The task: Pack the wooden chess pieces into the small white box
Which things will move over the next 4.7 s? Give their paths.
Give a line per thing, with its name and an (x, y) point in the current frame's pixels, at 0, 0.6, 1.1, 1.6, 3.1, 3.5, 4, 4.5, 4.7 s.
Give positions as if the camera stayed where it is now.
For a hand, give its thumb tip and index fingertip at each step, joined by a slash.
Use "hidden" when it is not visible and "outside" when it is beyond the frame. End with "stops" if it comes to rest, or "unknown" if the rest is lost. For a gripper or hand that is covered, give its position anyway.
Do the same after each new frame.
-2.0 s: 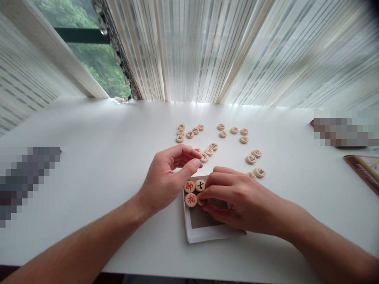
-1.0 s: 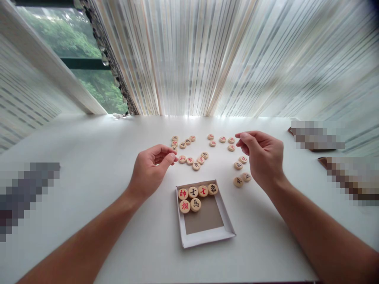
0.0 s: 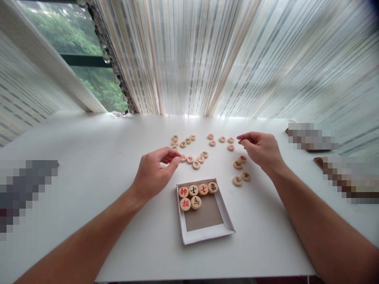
wooden chess piece with red horse character: (201, 159) (201, 159) (202, 160) (207, 165) (201, 172) (201, 174) (201, 168) stops
left hand: (180, 158)/(181, 158) (171, 157)/(178, 155) (177, 159)/(180, 158) (181, 161)/(184, 159) (201, 176)/(202, 171) (204, 179)/(203, 173) (207, 178)/(203, 164) (209, 180)/(206, 166) (207, 181)/(204, 166)
right hand: (242, 142)/(237, 139) (216, 157)/(206, 157) (214, 163)/(200, 163) (207, 167)/(205, 166) (202, 178)/(199, 170) (203, 175)/(200, 171) (204, 172)/(198, 161) (202, 182)/(198, 164) (201, 188)/(199, 167)

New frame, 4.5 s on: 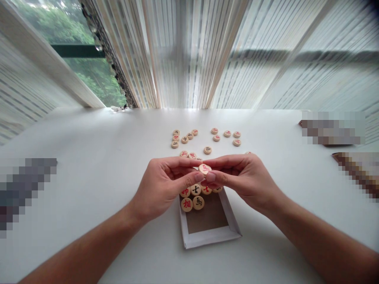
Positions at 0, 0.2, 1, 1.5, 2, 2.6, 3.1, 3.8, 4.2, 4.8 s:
wooden chess piece with red horse character: (205, 169) (205, 170) (204, 168) (203, 168) (208, 173) (205, 170) (211, 175) (207, 176) (207, 172) (206, 169)
left hand: (212, 181)/(209, 164) (210, 182)/(207, 164) (207, 174)/(207, 164) (210, 177)/(206, 157) (210, 185)/(213, 167) (209, 182)/(209, 161) (207, 181)/(212, 168) (209, 184)/(212, 172) (207, 179)/(209, 168) (208, 181)/(205, 164)
right hand: (205, 183)/(201, 162) (204, 190)/(201, 165) (206, 172)/(202, 161) (204, 176)/(197, 157) (200, 190)/(203, 174) (206, 172)/(197, 165) (203, 191)/(207, 176) (206, 186)/(202, 177) (205, 189)/(203, 172) (207, 186)/(204, 163)

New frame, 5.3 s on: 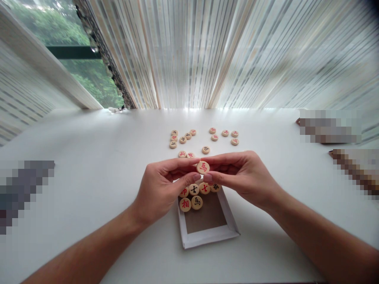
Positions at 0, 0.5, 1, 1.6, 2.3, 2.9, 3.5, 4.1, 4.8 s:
wooden chess piece with red horse character: (203, 167) (202, 166) (201, 168) (204, 175) (204, 178) (202, 177) (205, 182) (201, 173) (201, 170)
left hand: (207, 183)/(205, 159) (207, 180)/(208, 159) (205, 176)/(206, 160) (210, 187)/(214, 169) (212, 193)/(210, 171) (215, 193)/(212, 172) (214, 197)/(216, 173) (211, 195)/(207, 168) (203, 172)/(214, 183)
right hand: (202, 186)/(198, 156) (201, 186)/(198, 155) (200, 174)/(203, 182) (200, 173)/(209, 187) (195, 195)/(201, 185) (198, 184)/(204, 187) (198, 194)/(204, 190) (201, 190)/(201, 176) (201, 176)/(199, 169)

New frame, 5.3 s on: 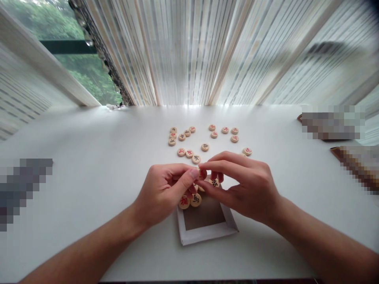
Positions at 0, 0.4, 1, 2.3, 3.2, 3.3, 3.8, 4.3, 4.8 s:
wooden chess piece with red horse character: (200, 173) (207, 201) (207, 202) (206, 198) stops
wooden chess piece with red horse character: (192, 129) (192, 129) (192, 129) (192, 129) (197, 130) (202, 126) (213, 141) (199, 176) (201, 172)
left hand: (199, 170)/(206, 180) (186, 158)/(192, 157) (188, 160)/(194, 161) (171, 147)/(174, 152) (176, 151)/(179, 155) (175, 150)/(179, 156) (179, 152)/(183, 159) (202, 175)/(205, 173) (205, 179)/(206, 174)
right hand: (202, 177)/(200, 173) (213, 205)/(212, 209) (211, 202)/(221, 212) (210, 153)/(208, 158) (191, 134)/(192, 126) (197, 127)/(198, 125) (209, 140)/(205, 140) (198, 187)/(199, 175) (203, 187)/(205, 173)

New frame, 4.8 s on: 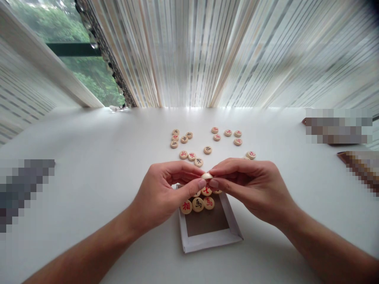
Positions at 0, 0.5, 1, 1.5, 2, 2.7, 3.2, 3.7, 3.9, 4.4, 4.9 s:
wooden chess piece with red horse character: (207, 177) (206, 180) (207, 178) (209, 177) (211, 184) (214, 182) (214, 186) (218, 184) (218, 183) (218, 182) (213, 178)
left hand: (209, 183)/(210, 177) (211, 187)/(212, 180) (211, 180)/(215, 173) (212, 187)/(214, 167) (210, 193)/(224, 181) (209, 188)/(219, 174) (210, 196)/(221, 180) (209, 190)/(222, 175) (208, 188)/(220, 173) (210, 191)/(216, 174) (212, 187)/(215, 171)
right hand: (207, 192)/(209, 178) (207, 187)/(210, 183) (209, 181)/(205, 168) (207, 190)/(205, 171) (207, 197)/(215, 187) (208, 199)/(214, 182) (208, 195)/(216, 186) (209, 200)/(215, 184) (209, 207)/(216, 183) (209, 205)/(217, 181) (211, 189)/(209, 175)

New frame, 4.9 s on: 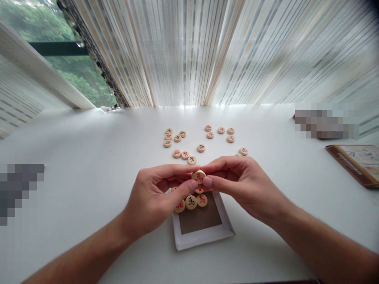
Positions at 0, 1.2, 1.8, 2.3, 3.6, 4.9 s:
wooden chess piece with red horse character: (199, 177) (199, 173) (198, 178) (200, 185) (205, 185) (199, 178)
left hand: (202, 185)/(205, 169) (199, 182)/(200, 167) (201, 188)/(201, 167) (203, 195)/(213, 177) (203, 195)/(213, 177) (203, 187)/(204, 172)
right hand: (200, 188)/(199, 174) (199, 179)/(193, 162) (198, 180)/(196, 188) (191, 197)/(203, 195) (193, 197)/(205, 196) (203, 179)/(194, 183)

